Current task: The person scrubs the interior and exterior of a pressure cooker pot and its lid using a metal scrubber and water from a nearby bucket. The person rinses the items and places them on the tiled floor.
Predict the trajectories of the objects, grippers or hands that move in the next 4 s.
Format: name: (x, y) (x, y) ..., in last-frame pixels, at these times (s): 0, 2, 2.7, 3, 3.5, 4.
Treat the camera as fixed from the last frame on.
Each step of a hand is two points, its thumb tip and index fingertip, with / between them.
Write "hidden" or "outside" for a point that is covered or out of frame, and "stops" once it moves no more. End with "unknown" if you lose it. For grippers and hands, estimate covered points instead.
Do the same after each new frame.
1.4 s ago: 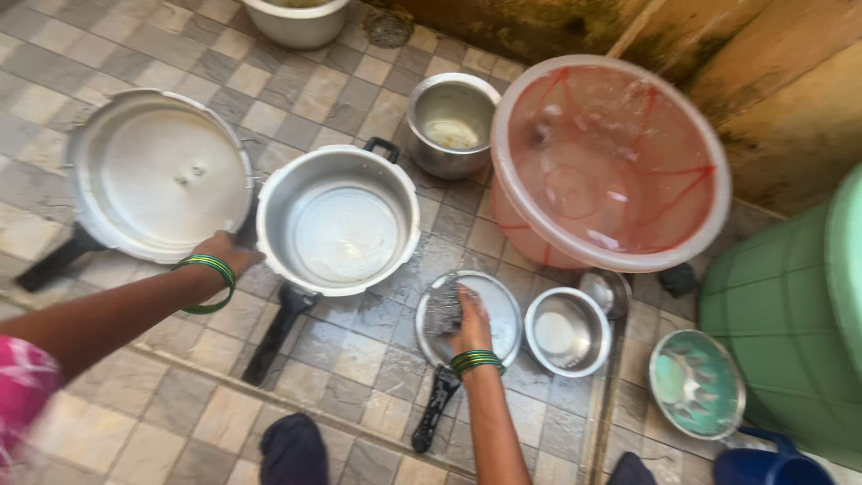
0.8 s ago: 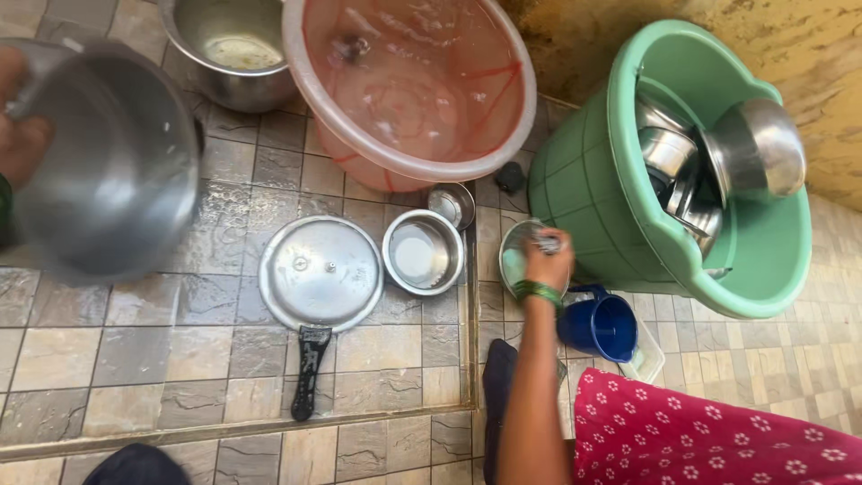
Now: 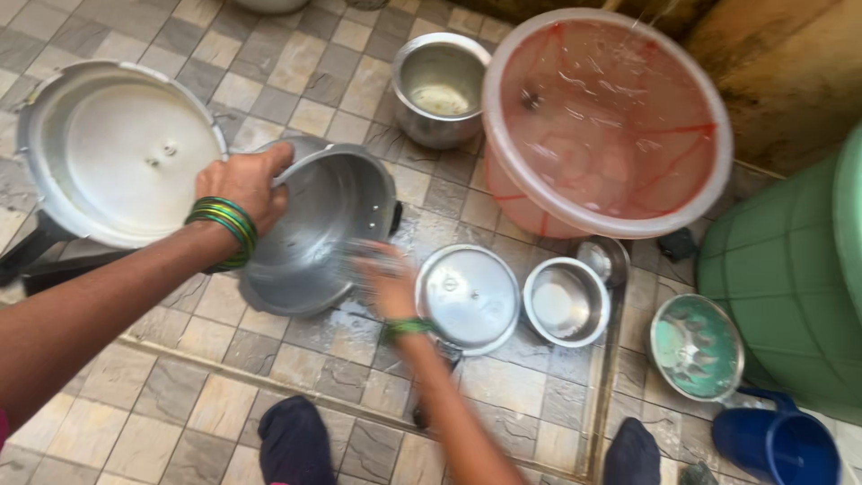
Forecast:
pressure cooker pot with black handles: (318, 226) (328, 211) (314, 218) (309, 216) (290, 217) (312, 235)
steel wool scrubber: (343, 261) (267, 239) (284, 301) (261, 258) (339, 274) (344, 266)
left hand: (281, 186)/(287, 164) (304, 183)/(330, 162) (285, 154)/(314, 131) (273, 146)/(301, 121) (247, 160)/(288, 131) (289, 176)/(325, 147)
right hand: (366, 264)/(370, 254) (256, 280)/(266, 256) (283, 310)/(285, 276) (243, 306)/(273, 268) (356, 285)/(339, 274) (349, 281)/(327, 255)

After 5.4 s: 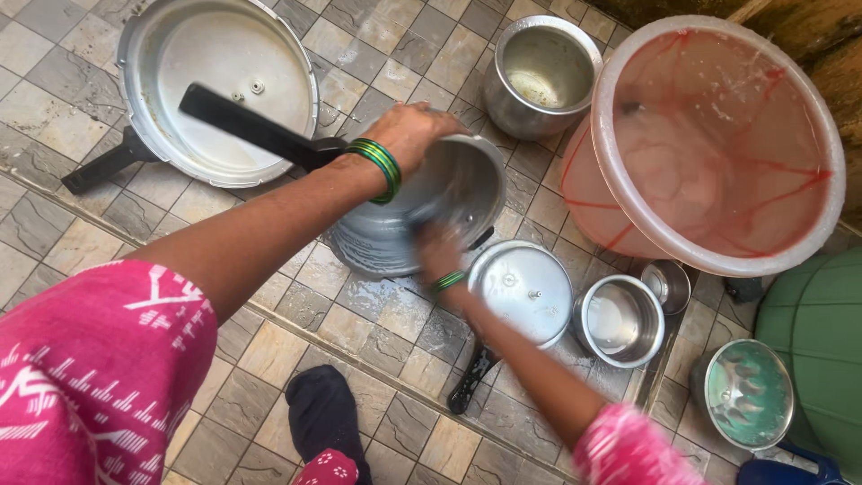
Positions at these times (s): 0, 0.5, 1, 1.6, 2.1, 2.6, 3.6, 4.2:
pressure cooker pot with black handles: (418, 202) (419, 188) (398, 204) (405, 206) (407, 196) (412, 202) (400, 229) (406, 228)
steel wool scrubber: (423, 225) (429, 225) (353, 259) (355, 269) (352, 248) (350, 231) (358, 294) (350, 224)
left hand: (420, 140)/(465, 128) (418, 124)/(453, 110) (405, 123)/(437, 109) (411, 143)/(455, 88) (432, 150)/(473, 141) (437, 150)/(486, 141) (403, 156)/(451, 141) (406, 152)/(451, 142)
right hand: (418, 233)/(418, 215) (430, 266)/(426, 249) (345, 268)/(345, 253) (352, 271)/(356, 223) (335, 252)/(335, 238) (361, 216)/(361, 211) (347, 296)/(350, 270) (333, 253)/(349, 252)

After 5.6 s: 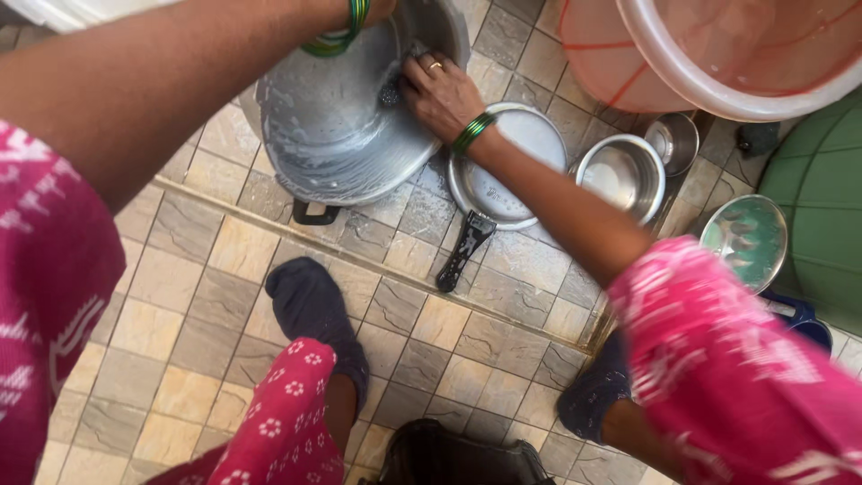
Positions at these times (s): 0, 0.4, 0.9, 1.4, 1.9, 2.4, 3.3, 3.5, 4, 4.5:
pressure cooker pot with black handles: hidden (376, 82) (394, 91) (389, 101) (391, 104) (397, 91) (393, 83) (409, 90) (380, 78) (383, 68)
steel wool scrubber: (395, 89) (358, 110) (316, 134) (419, 87) (439, 110) (369, 161) (381, 164) (384, 165) (330, 163) (334, 163)
right hand: (405, 100)/(410, 77) (274, 112)/(279, 90) (335, 119)/(328, 100) (396, 116)/(400, 99) (430, 145)/(427, 128) (396, 154)/(377, 135) (307, 188)/(320, 153) (380, 181)/(368, 161) (366, 190)/(352, 152) (374, 162)/(371, 139)

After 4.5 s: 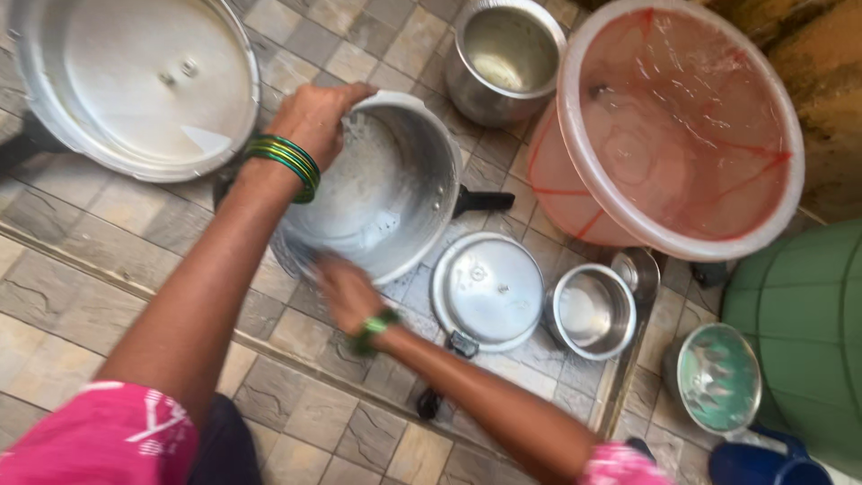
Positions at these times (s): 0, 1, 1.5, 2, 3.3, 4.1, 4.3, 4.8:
pressure cooker pot with black handles: (366, 189) (375, 191) (384, 202) (398, 209) (405, 202) (370, 217) (368, 217) (368, 211)
steel wool scrubber: (308, 263) (386, 279) (445, 146) (439, 232) (432, 128) (379, 168) (308, 221) (359, 161)
left hand: (337, 121)/(379, 86) (325, 119)/(357, 87) (337, 133)/(368, 96) (360, 131)/(402, 91) (400, 120)/(435, 91) (285, 182)/(287, 136) (292, 165)/(283, 138) (290, 164)/(284, 133)
right hand: (347, 264)/(347, 243) (387, 277)/(375, 256) (467, 195)/(449, 184) (462, 235)/(448, 220) (458, 173)/(442, 155) (365, 193)/(362, 182) (320, 235)/(307, 210) (361, 182)/(361, 179)

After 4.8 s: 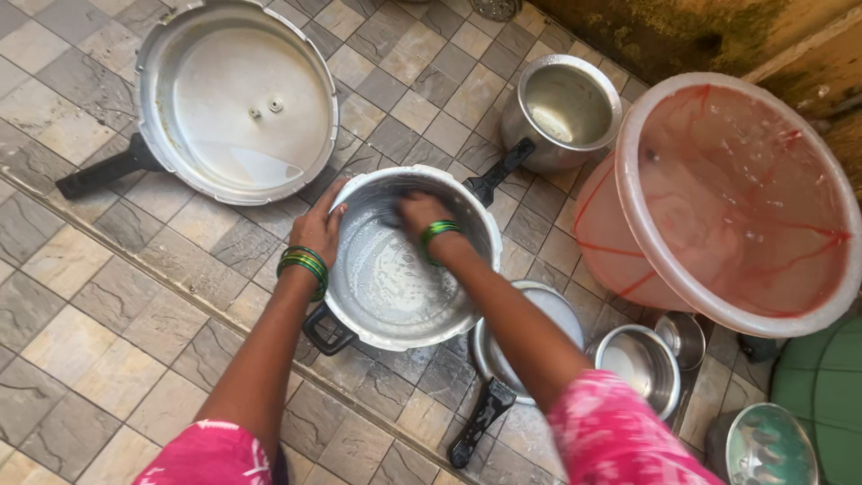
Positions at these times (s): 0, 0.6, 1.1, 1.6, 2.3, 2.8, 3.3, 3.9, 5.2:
pressure cooker pot with black handles: (408, 257) (409, 263) (415, 256) (407, 249) (414, 258) (419, 265) stops
steel wool scrubber: (400, 206) (368, 297) (377, 233) (342, 266) (350, 286) (381, 306) (375, 304) (378, 276) (362, 290)
left hand: (341, 208)/(340, 180) (339, 212)/(343, 184) (347, 211)/(351, 183) (351, 206)/(355, 178) (354, 217)/(354, 186) stops
right hand: (400, 226)/(399, 223) (396, 294)/(384, 281) (374, 270)/(371, 236) (354, 282)/(347, 272) (371, 293)/(360, 282) (397, 325)/(391, 314) (397, 295)/(390, 285) (396, 268)/(390, 258) (372, 296)/(353, 291)

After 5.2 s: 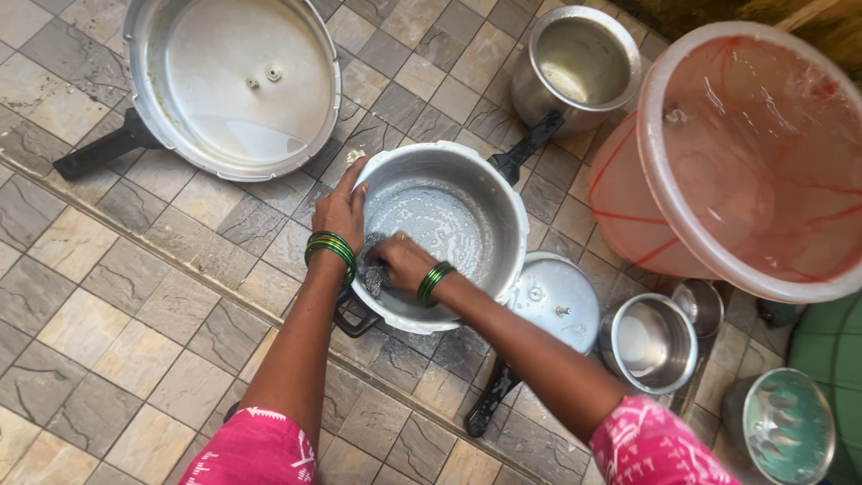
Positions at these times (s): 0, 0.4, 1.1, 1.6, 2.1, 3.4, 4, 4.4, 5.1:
pressure cooker pot with black handles: (434, 236) (438, 240) (434, 242) (438, 236) (432, 248) (422, 250) (408, 255) (430, 244) (430, 222)
steel wool scrubber: (373, 263) (427, 207) (398, 203) (418, 217) (456, 209) (511, 223) (511, 258) (626, 249) (509, 305)
left hand: (364, 187)/(364, 158) (369, 188)/(371, 157) (374, 185)/(376, 154) (374, 185)/(375, 156) (372, 191)/(366, 167) (394, 170)/(418, 144) (408, 177)/(430, 152) (396, 177)/(412, 148) (466, 324)/(435, 303)
right hand: (384, 269)/(365, 264) (441, 213)/(428, 202) (402, 221)/(398, 216) (419, 230)/(415, 223) (473, 209)/(472, 175) (522, 214)/(524, 219) (528, 231)/(541, 262) (609, 250)/(623, 253) (496, 323)/(505, 305)

